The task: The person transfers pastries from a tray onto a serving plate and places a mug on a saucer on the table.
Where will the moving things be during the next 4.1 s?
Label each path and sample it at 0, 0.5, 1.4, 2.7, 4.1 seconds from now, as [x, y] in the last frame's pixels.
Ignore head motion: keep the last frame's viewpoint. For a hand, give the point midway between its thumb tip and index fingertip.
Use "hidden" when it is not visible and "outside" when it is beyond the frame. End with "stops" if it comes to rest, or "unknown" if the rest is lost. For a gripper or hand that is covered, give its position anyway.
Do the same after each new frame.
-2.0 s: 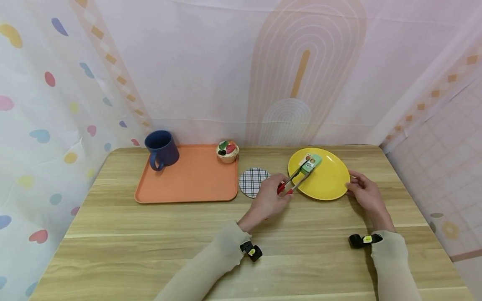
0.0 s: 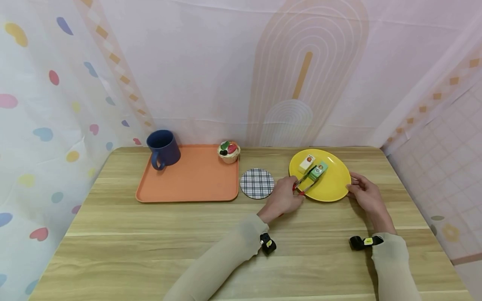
red-handled metal tongs: [298, 189] [299, 191] [299, 197] [280, 188] [249, 177]
left hand: [289, 191] [289, 192] [291, 197] [272, 191] [242, 178]

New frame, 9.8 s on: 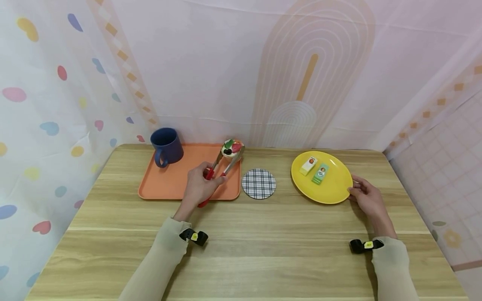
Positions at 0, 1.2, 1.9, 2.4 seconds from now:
red-handled metal tongs: [218, 171] [229, 174] [240, 175] [245, 177]
round fruit tart: [232, 150] [246, 151] [257, 152] [263, 155]
left hand: [210, 174] [222, 177] [232, 179] [237, 180]

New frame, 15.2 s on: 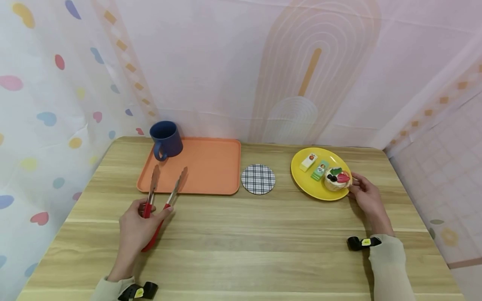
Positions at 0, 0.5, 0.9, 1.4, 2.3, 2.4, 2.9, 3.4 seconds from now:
left hand: [153, 204] [152, 209] [153, 210] [149, 204] [135, 187] [134, 184] [133, 168] [135, 155]
right hand: [338, 178] [338, 178] [338, 178] [338, 177] [340, 167] [338, 166] [324, 166] [300, 168]

